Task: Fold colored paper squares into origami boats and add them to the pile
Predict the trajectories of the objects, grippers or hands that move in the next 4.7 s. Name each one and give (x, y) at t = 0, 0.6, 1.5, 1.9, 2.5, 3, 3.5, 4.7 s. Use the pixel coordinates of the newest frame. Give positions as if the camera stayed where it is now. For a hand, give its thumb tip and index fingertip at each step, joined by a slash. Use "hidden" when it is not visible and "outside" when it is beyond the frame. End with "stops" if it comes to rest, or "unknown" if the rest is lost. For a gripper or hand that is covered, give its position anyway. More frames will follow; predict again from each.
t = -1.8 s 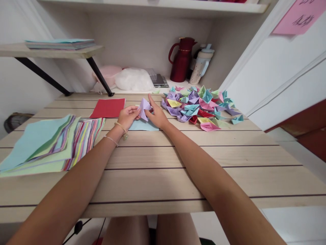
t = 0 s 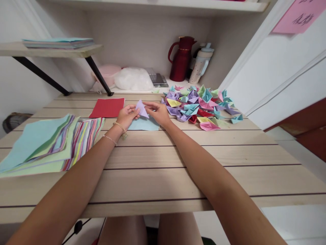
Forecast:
right hand: (146, 110)/(143, 104) (145, 113)/(141, 108) (149, 109)/(146, 104) (146, 113)/(143, 108) (145, 107)/(143, 111) (144, 108)/(144, 112) (143, 110)/(143, 107) (145, 108)/(144, 107)

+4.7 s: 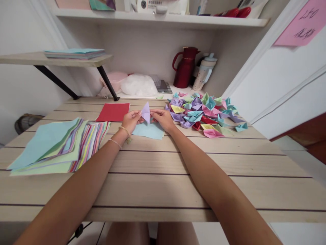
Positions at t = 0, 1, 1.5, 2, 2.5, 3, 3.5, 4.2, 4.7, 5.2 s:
purple origami paper: (146, 113) (147, 118) (148, 119) (152, 115) (150, 115) (147, 114) (148, 114) (146, 117) stops
left hand: (144, 113)/(143, 114) (145, 115)/(144, 115) (149, 115)/(146, 114) (150, 117)/(145, 117) (150, 122)/(147, 117) (142, 115)/(143, 113) (148, 120)/(145, 116) (146, 115)/(143, 116) (147, 116)/(142, 113) (147, 117)/(144, 112)
right hand: (150, 113)/(148, 113) (150, 119)/(148, 115) (148, 117)/(148, 117) (152, 112)/(152, 113) (150, 115)/(148, 119) (147, 117)/(148, 104) (150, 111)/(147, 108) (148, 114)/(149, 116) (151, 113)/(155, 112) (146, 121)/(146, 112)

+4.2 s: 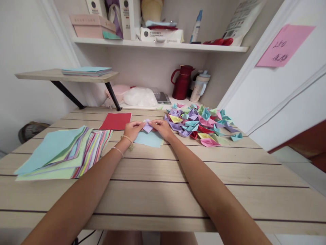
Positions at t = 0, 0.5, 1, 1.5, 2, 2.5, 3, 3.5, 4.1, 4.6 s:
right hand: (149, 123)/(150, 125) (151, 123)/(156, 122) (147, 130)/(147, 122) (149, 127)/(148, 122) (148, 126)/(147, 125) (149, 124)/(148, 128) (150, 126)/(146, 124) (149, 128)/(149, 126) stops

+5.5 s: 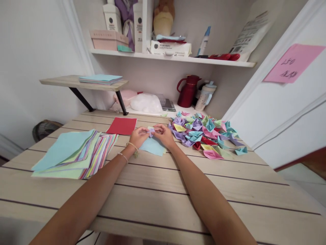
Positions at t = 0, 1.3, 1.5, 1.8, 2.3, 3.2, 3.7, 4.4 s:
left hand: (151, 134)/(149, 132) (148, 130)/(148, 130) (150, 131)/(149, 131) (150, 133)/(150, 132) (151, 134)/(150, 128) (150, 130)/(146, 125) (156, 139)/(153, 131) (152, 133)/(149, 131)

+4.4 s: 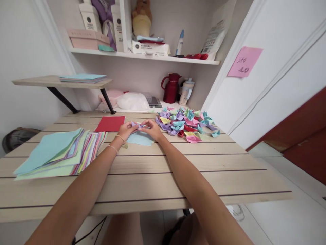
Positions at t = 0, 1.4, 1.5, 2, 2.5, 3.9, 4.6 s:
purple origami paper: (137, 126) (140, 126) (140, 127) (139, 124) (165, 103) hidden hidden
light blue paper square: (140, 138) (140, 138) (140, 138) (140, 138) (142, 135) (142, 120) (142, 121)
left hand: (140, 126)/(138, 125) (140, 127)/(138, 124) (141, 128)/(138, 126) (137, 124)/(134, 121) (141, 141)/(141, 130) (134, 126)/(134, 129) (134, 128)/(132, 125)
right hand: (139, 130)/(143, 126) (142, 131)/(143, 127) (142, 131)/(144, 128) (144, 128)/(143, 126) (169, 108)/(167, 107) (153, 122)/(151, 126) (151, 128)/(152, 129)

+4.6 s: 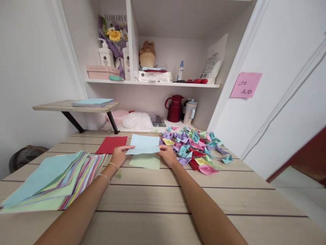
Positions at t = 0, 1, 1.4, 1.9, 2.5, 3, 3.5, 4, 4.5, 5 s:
light blue paper square: (144, 144) (146, 145) (144, 147) (138, 147) (142, 144) (143, 144) (144, 145) (144, 148) (146, 152) (146, 156)
left hand: (136, 151)/(134, 148) (138, 150)/(131, 142) (134, 145)/(134, 147) (137, 147)/(135, 150) (143, 156)/(142, 152) (139, 152)/(141, 150) (142, 153)/(141, 150) (140, 151)/(137, 147) (142, 154)/(140, 154) (142, 154)/(141, 154)
right hand: (154, 152)/(155, 152) (153, 151)/(153, 147) (151, 151)/(153, 150) (144, 168)/(145, 143) (148, 152)/(149, 146) (148, 154)/(146, 153) (149, 150)/(150, 152) (150, 151)/(149, 141) (148, 156)/(150, 152) (148, 150)/(149, 153)

